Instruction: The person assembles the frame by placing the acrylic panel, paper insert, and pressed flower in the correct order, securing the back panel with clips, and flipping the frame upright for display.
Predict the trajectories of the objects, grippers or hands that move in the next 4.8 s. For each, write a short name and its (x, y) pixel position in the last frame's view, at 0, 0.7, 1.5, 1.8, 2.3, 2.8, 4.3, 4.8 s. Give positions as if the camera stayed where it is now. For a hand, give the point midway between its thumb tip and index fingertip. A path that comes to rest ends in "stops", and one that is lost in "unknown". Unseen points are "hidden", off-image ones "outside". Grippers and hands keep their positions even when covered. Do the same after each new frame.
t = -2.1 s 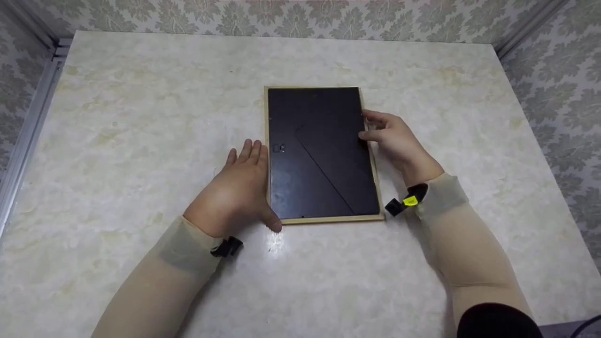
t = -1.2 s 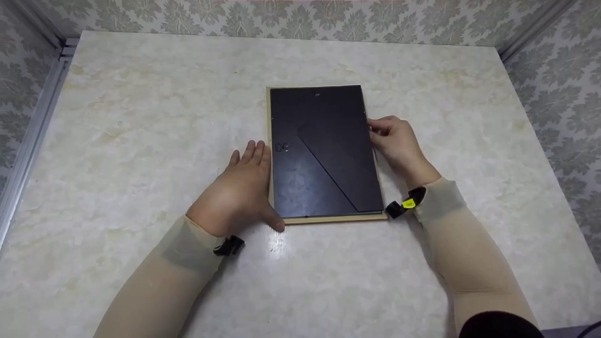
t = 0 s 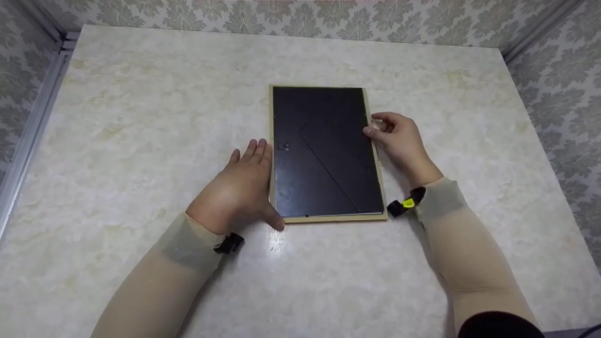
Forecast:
right hand: (362, 120) (355, 122) (356, 121) (351, 119) (349, 113) (342, 105) (357, 133) (366, 174)

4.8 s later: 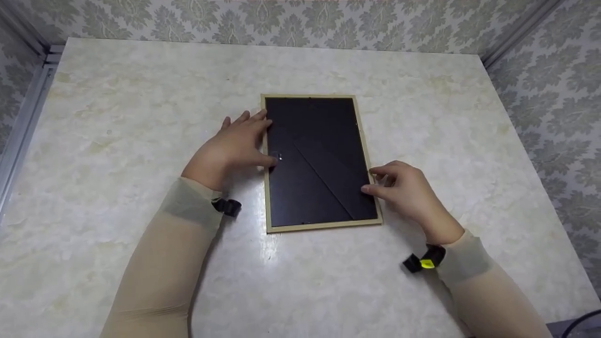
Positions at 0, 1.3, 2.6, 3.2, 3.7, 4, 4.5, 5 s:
right hand: (360, 179) (360, 181) (358, 181) (358, 182) (358, 183) (356, 175) (302, 208) (299, 206)

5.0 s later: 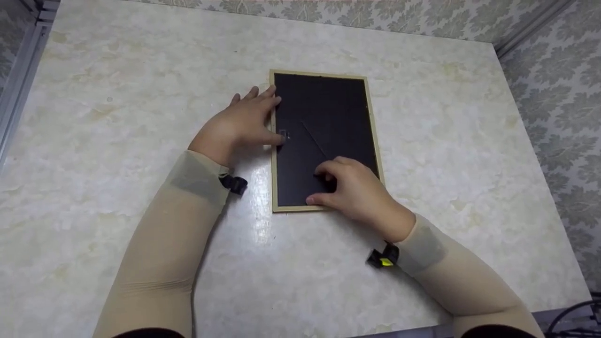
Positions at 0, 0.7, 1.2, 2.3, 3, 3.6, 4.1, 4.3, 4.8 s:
right hand: (306, 186) (308, 114) (291, 83) (291, 86) (293, 84) (292, 77) stops

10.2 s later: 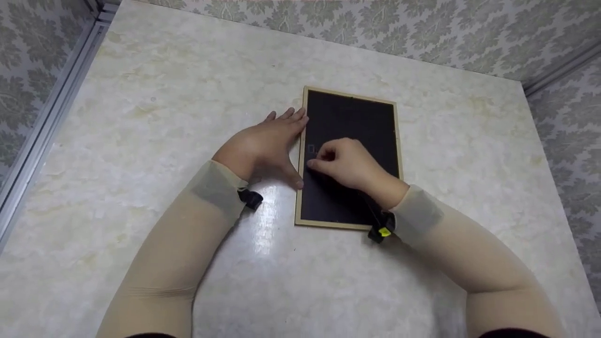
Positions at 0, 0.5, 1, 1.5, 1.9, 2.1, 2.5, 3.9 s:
right hand: (307, 163) (304, 170) (308, 150) (306, 129) (308, 130) (308, 130) (309, 129) (362, 97)

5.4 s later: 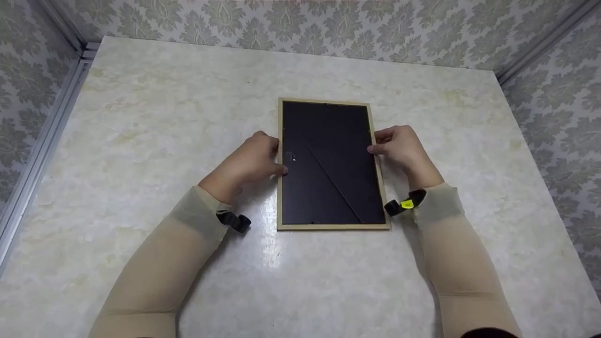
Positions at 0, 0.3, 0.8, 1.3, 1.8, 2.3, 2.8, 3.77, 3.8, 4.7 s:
black back panel with kickstand: (329, 161) (329, 161) (329, 161) (330, 151) (339, 123) (343, 90) (343, 82) (341, 92) stops
light wooden picture frame: (329, 162) (329, 162) (329, 162) (330, 152) (339, 123) (343, 88) (343, 78) (342, 87) stops
left hand: (279, 165) (279, 165) (282, 156) (281, 136) (283, 109) (276, 87) (273, 87) (270, 93) stops
right hand: (364, 140) (354, 138) (326, 160) (329, 151) (335, 128) (334, 107) (342, 108) (374, 106) (383, 101) (430, 60)

